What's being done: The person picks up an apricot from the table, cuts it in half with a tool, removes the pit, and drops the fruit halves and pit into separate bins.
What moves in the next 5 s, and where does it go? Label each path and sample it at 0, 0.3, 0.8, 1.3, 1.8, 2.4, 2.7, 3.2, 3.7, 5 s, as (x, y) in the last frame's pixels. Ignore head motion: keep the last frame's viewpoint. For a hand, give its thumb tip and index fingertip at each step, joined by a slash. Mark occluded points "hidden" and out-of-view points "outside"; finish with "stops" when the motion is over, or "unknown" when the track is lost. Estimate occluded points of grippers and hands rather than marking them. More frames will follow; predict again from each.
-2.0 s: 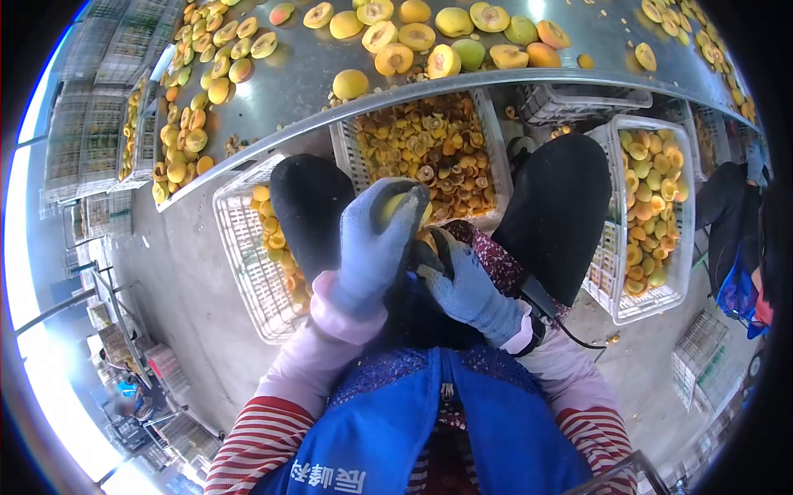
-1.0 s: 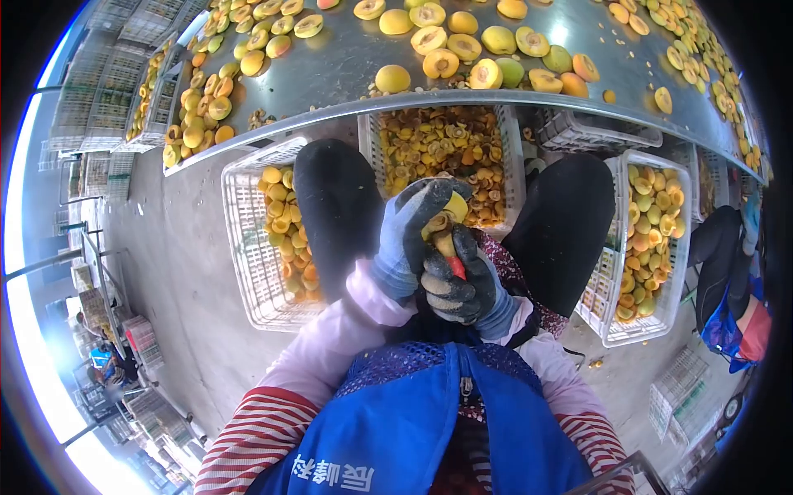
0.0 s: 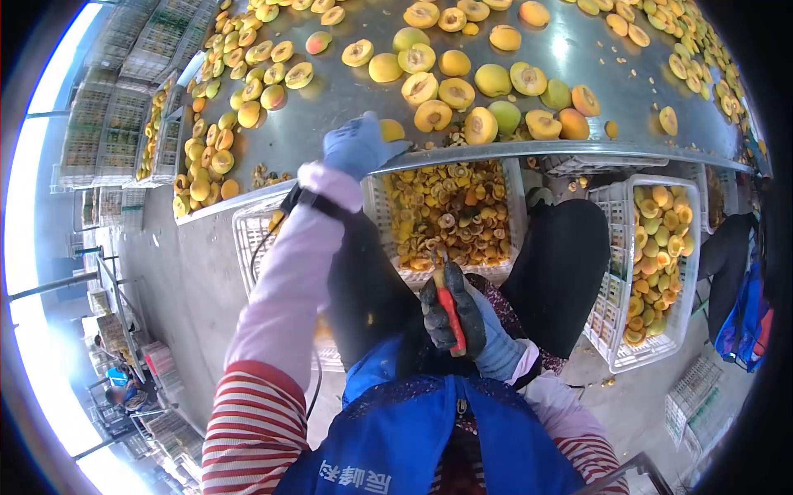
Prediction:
red-handled pitting knife: (447, 303) (475, 273) (453, 285) (450, 291) (452, 300) (468, 325) (483, 305) (553, 210) (522, 71) (467, 279)
yellow-orange apricot half: (389, 131) (426, 187) (438, 269) (427, 273) (436, 285) (456, 279) (425, 281) hidden hidden hidden
yellow apricot half: (481, 125) (481, 125) (481, 125) (481, 125) (481, 125) (481, 125) (481, 125) (481, 125) (481, 125) (427, 289)
large yellow apricot half: (492, 80) (492, 80) (492, 80) (492, 80) (492, 80) (492, 80) (492, 80) (492, 80) (463, 82) (407, 134)
green apricot half: (503, 118) (503, 118) (503, 118) (503, 118) (503, 118) (503, 118) (503, 118) (503, 118) (493, 120) (444, 132)
orange apricot half with pit: (585, 100) (585, 100) (585, 100) (585, 100) (585, 100) (585, 100) (585, 100) (585, 100) (504, 92) (418, 98)
greenish-yellow apricot half: (385, 68) (385, 68) (385, 68) (385, 68) (385, 68) (385, 68) (385, 68) (385, 68) (415, 73) (344, 101)
light green apricot half: (556, 95) (556, 95) (556, 95) (556, 95) (556, 95) (556, 95) (556, 95) (556, 95) (492, 57) (461, 61)
left hand: (393, 139)/(369, 123) (411, 189)/(426, 163) (451, 286)/(451, 237) (443, 269)/(446, 253) (461, 305)/(461, 262) (476, 275)/(488, 273) (419, 259)/(437, 263) (341, 165)/(323, 139) (423, 85)/(423, 54) (416, 266)/(446, 255)
right hand: (455, 268)/(430, 299) (484, 247)/(458, 260) (446, 303)/(461, 273) (435, 316)/(443, 277) (441, 323)/(454, 290) (478, 296)/(449, 335) (491, 282)/(473, 323) (526, 225)/(526, 177) (506, 77)/(518, 70) (438, 295)/(447, 264)

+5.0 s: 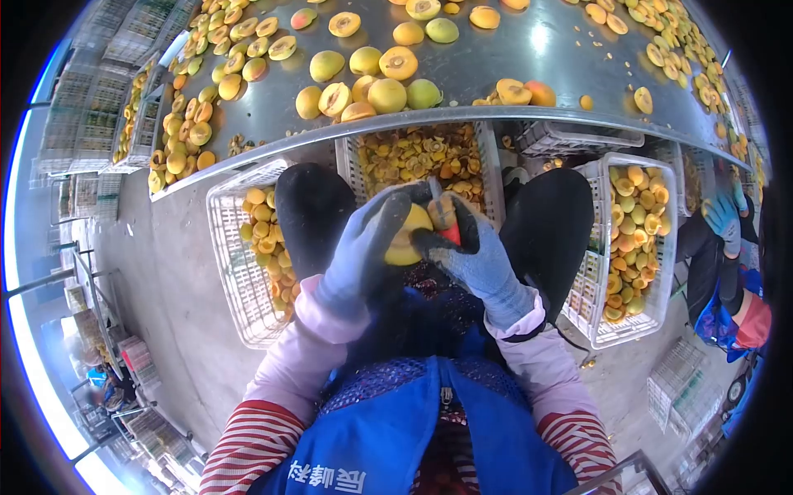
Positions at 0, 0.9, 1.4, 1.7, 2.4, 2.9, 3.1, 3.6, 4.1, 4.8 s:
red-handled pitting knife: (447, 223) (424, 254) (430, 273) (433, 284) (425, 287) (429, 287) (428, 283) (452, 266) (436, 253) (411, 188)
yellow apricot half: (406, 235) (408, 229) (409, 234) (421, 234) (416, 241) (423, 240) (421, 239) (359, 229) hidden hidden
golden apricot half: (310, 101) (310, 101) (310, 101) (310, 101) (310, 101) (310, 101) (310, 101) (310, 101) (310, 101) (388, 158)
left hand: (396, 199)/(425, 195) (416, 213)/(422, 211) (420, 217)/(425, 213) (434, 221)/(446, 222) (410, 219)/(431, 228) (418, 223)/(441, 228) (399, 211)/(434, 229) (358, 205)/(356, 185) (270, 159)/(259, 151) (367, 133)/(398, 127)
right hand: (418, 238)/(426, 208) (414, 285)/(416, 255) (419, 278)/(415, 268) (439, 256)/(423, 295) (432, 257)/(419, 300) (435, 254)/(427, 296) (435, 255)/(429, 295) (462, 231)/(441, 250) (448, 218)/(419, 245) (400, 205)/(413, 187)

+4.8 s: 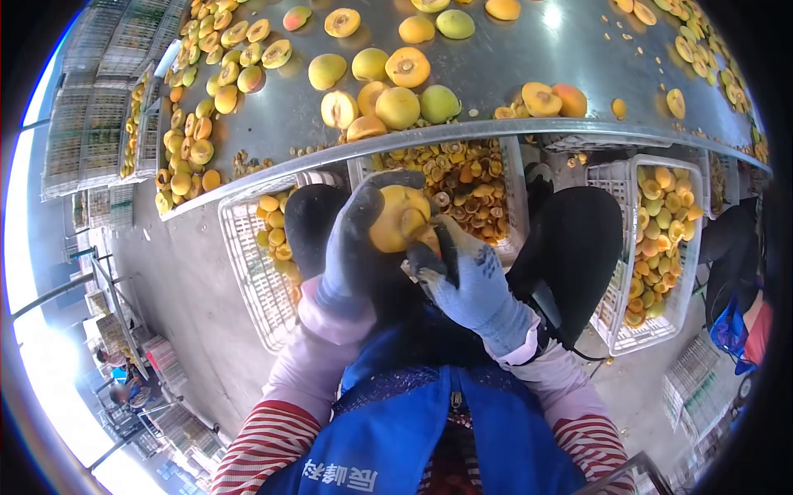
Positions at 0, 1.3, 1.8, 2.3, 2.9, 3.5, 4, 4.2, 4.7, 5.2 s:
red-handled pitting knife: (428, 239) (442, 327) (461, 315) (456, 314) (456, 349) (455, 348) (457, 313) (437, 302) (441, 237) (445, 296)
golden apricot half: (399, 218) (469, 287) (442, 295) (441, 299) (449, 303) (436, 302) hidden hidden hidden hidden
pale yellow apricot half: (338, 109) (338, 109) (338, 109) (338, 109) (338, 109) (338, 109) (338, 109) (338, 109) (419, 214) (427, 277)
left hand: (371, 198)/(410, 173) (453, 273)/(479, 276) (445, 279)/(467, 270) (459, 296)/(463, 279) (461, 295)/(477, 284) (448, 305)/(467, 287) (249, 242)/(235, 240) (314, 143)/(292, 124) (422, 200)/(424, 180) (439, 267)/(446, 247)
right hand: (416, 260)/(430, 237) (418, 348)/(427, 308) (450, 331)/(473, 306) (445, 337)/(460, 296) (465, 313)/(438, 354) (467, 317)/(451, 366) (467, 282)/(433, 294) (437, 275)/(415, 273) (430, 255)/(451, 235) (437, 321)/(451, 285)

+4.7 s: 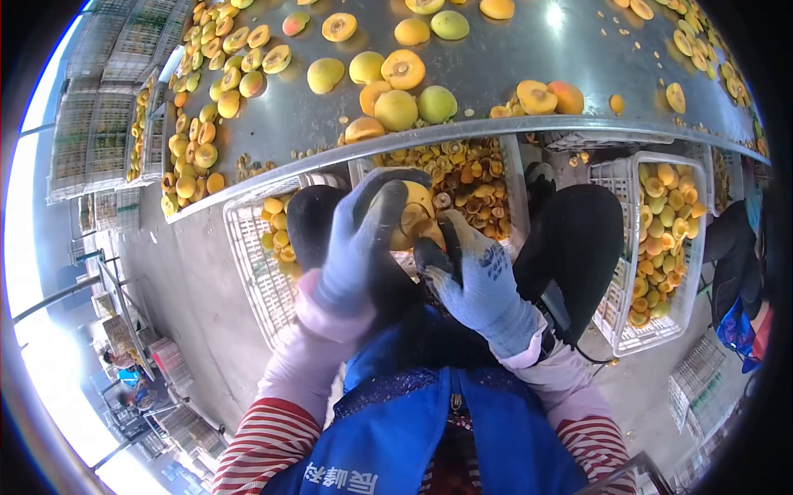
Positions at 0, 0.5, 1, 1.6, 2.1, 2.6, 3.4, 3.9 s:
red-handled pitting knife: (431, 235) (439, 294) (452, 345) (455, 335) (449, 270) (447, 245) (457, 265) (462, 305)
pale yellow apricot half: (410, 213) (419, 279) (437, 305) (422, 285) (386, 325) hidden hidden hidden
orange apricot half: (363, 129) (363, 129) (363, 129) (363, 129) (363, 129) (363, 125) (392, 204) (418, 280)
left hand: (411, 198)/(414, 179) (428, 264)/(436, 244) (442, 292)/(461, 272) (414, 258)/(443, 263) (376, 299)/(399, 284) (365, 132)/(348, 114) (420, 241)/(437, 234) (409, 271)/(423, 251)
right hand: (421, 252)/(442, 232) (431, 319)/(444, 283) (461, 311)/(443, 365) (464, 303)/(450, 346) (430, 283)/(433, 267) (433, 259)/(429, 250) (436, 273)/(460, 257) (435, 326)/(453, 301)

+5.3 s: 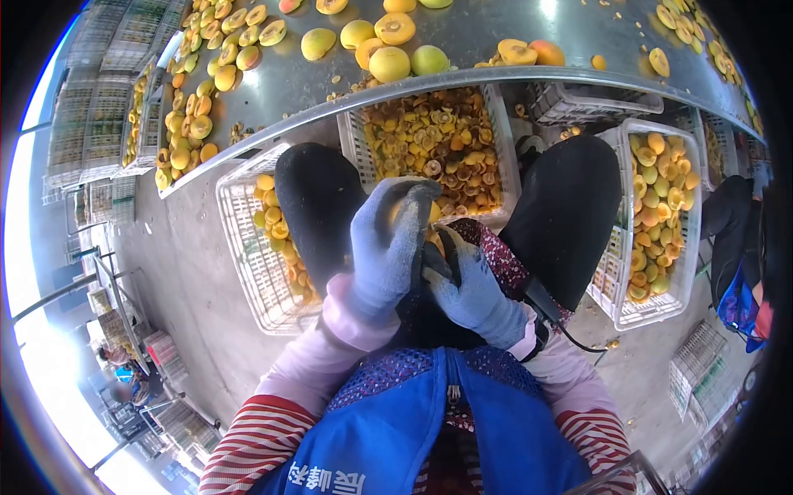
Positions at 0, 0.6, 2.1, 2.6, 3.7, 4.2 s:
red-handled pitting knife: (434, 239) (442, 258) (457, 209) (463, 183) (434, 227) (442, 258)
large yellow apricot half: (389, 64) (389, 64) (385, 42) (417, 170) (415, 199) (421, 205)
left hand: (421, 196)/(430, 187) (434, 188)/(450, 197) (398, 61)/(368, 40) (414, 141)/(420, 116) (433, 189)/(439, 177) (435, 203)/(446, 188)
right hand: (422, 268)/(430, 230) (447, 224)/(435, 278) (470, 181)/(436, 192) (439, 178)/(431, 174) (426, 253)/(421, 233) (452, 227)/(433, 274)

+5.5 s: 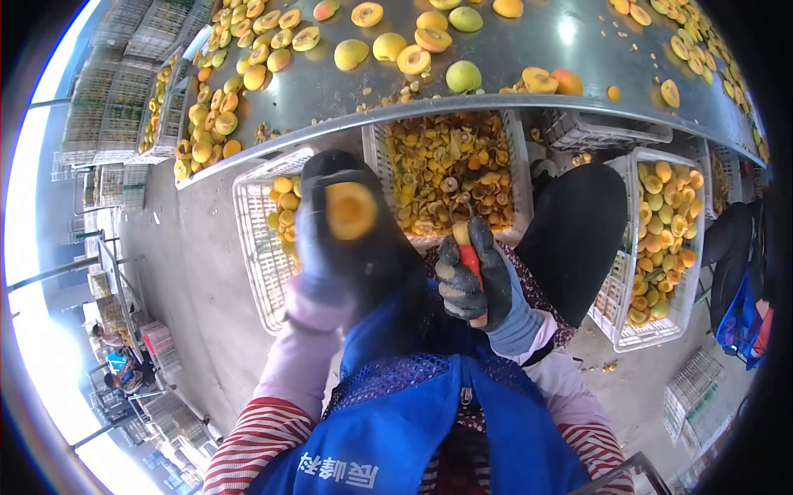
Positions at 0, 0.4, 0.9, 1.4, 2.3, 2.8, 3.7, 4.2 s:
red-handled pitting knife: (468, 257) (465, 235) (492, 165) (457, 212) (456, 237) (456, 238) (455, 265) (475, 254)
orange-yellow apricot half: (414, 59) (414, 59) (454, 137) (439, 193) (453, 213) (455, 212) (446, 223) (372, 201)
left hand: (312, 184)/(353, 175) (360, 93)/(343, 72) (462, 134)/(449, 114) (435, 156)/(459, 172) (453, 191)/(463, 194) (454, 197)/(462, 188) (444, 196)/(463, 209) (372, 198)/(363, 177)
right hand: (482, 222)/(453, 255) (473, 204)/(448, 223) (466, 171)/(474, 155) (450, 234)/(466, 202) (445, 263)/(451, 228) (447, 265)/(441, 240) (466, 236)/(448, 274) (494, 216)/(462, 241)

